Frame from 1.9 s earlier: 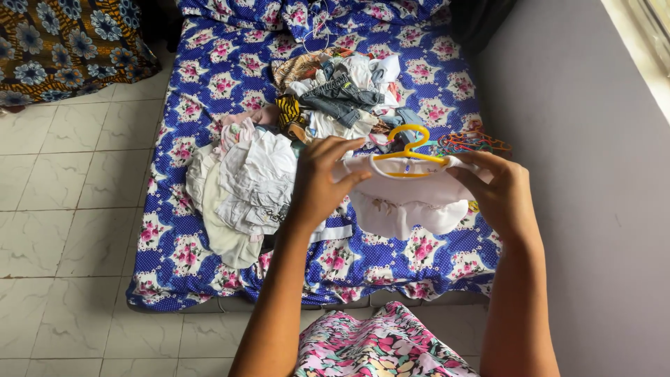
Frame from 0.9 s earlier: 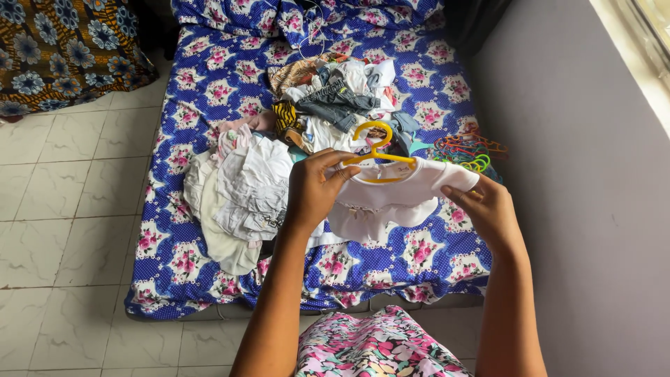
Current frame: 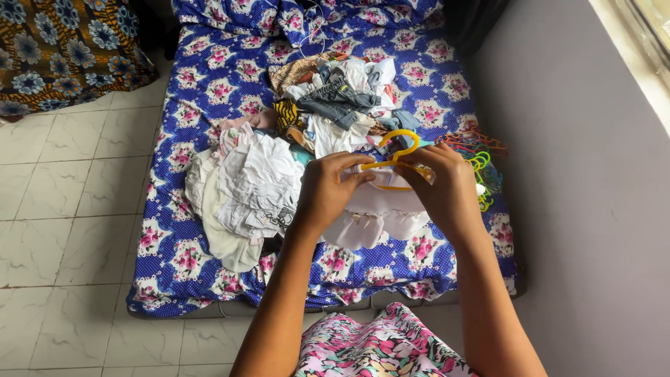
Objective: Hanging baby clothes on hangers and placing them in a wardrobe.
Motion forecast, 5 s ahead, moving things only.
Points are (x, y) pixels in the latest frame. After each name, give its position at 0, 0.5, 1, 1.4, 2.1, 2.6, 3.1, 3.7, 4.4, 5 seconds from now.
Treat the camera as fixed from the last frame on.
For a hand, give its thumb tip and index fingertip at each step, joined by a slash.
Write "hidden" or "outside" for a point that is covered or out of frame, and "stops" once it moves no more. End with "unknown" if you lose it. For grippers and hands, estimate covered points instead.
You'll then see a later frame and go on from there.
white baby dress on yellow hanger: (381, 202) (366, 196) (368, 191) (354, 189) (383, 194) (402, 194) (354, 220) (254, 266) (225, 277) (216, 276)
left hand: (371, 178)/(370, 159) (345, 175)/(350, 153) (316, 170)/(324, 159) (328, 171)/(331, 154) (350, 174)/(348, 161) (347, 190)/(345, 174) (296, 222)/(291, 207) (189, 278)/(182, 264) (164, 302)/(163, 290) (179, 313)/(153, 312)
right hand: (397, 171)/(404, 155) (392, 169)/(397, 159) (399, 165)/(405, 155) (382, 164)/(382, 152) (423, 174)/(423, 153) (438, 168)/(435, 149) (386, 188)/(381, 170) (289, 224)/(281, 207) (242, 232)/(237, 218) (218, 235)/(211, 227)

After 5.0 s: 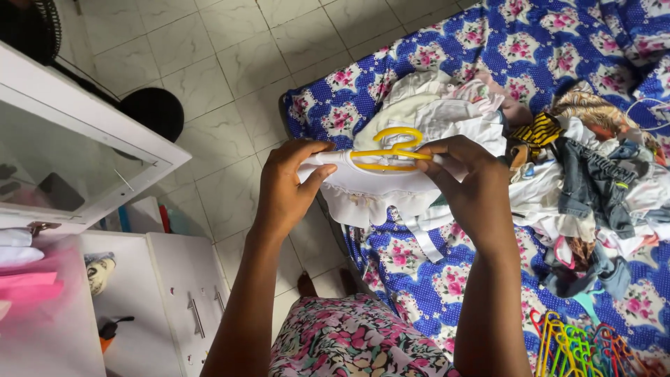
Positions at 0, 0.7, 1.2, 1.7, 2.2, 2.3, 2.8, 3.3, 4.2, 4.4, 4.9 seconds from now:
white baby dress on yellow hanger: (379, 182) (314, 182) (231, 188) (174, 201) (152, 195) (146, 193) (98, 204) (68, 245) outside outside outside
left hand: (333, 167)/(327, 146) (259, 166)/(255, 157) (164, 191)/(150, 169) (128, 214)/(122, 205) (113, 224)/(100, 215) (116, 227)/(90, 217) (69, 251)/(38, 244) (25, 304)/(15, 308) outside outside outside
right hand: (420, 165)/(424, 153) (352, 154)/(355, 137) (265, 156)/(267, 142) (197, 162)/(196, 149) (150, 152)/(146, 137) (144, 149)/(139, 135) (95, 152)/(90, 139) (45, 198)/(36, 187) outside outside outside

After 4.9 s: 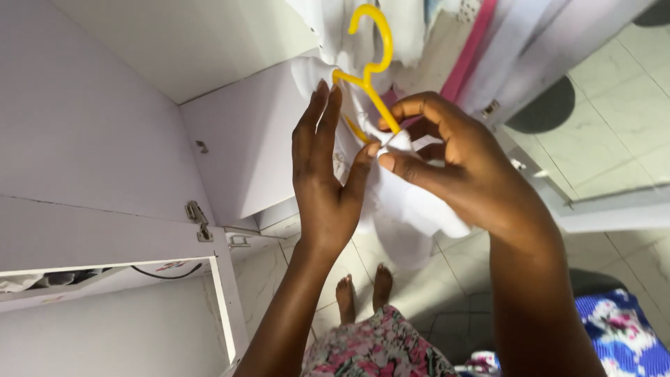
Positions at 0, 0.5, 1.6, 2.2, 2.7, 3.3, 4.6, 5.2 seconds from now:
white baby dress on yellow hanger: (389, 188) (325, 118) outside outside outside outside stops
left hand: (374, 147)/(334, 92) (308, 87)/(274, 36) outside outside outside (340, 12)/outside outside (344, 46)/outside
right hand: (382, 163)/(383, 127) (318, 100)/(313, 67) outside outside outside outside (313, 19)/outside (348, 30)/outside

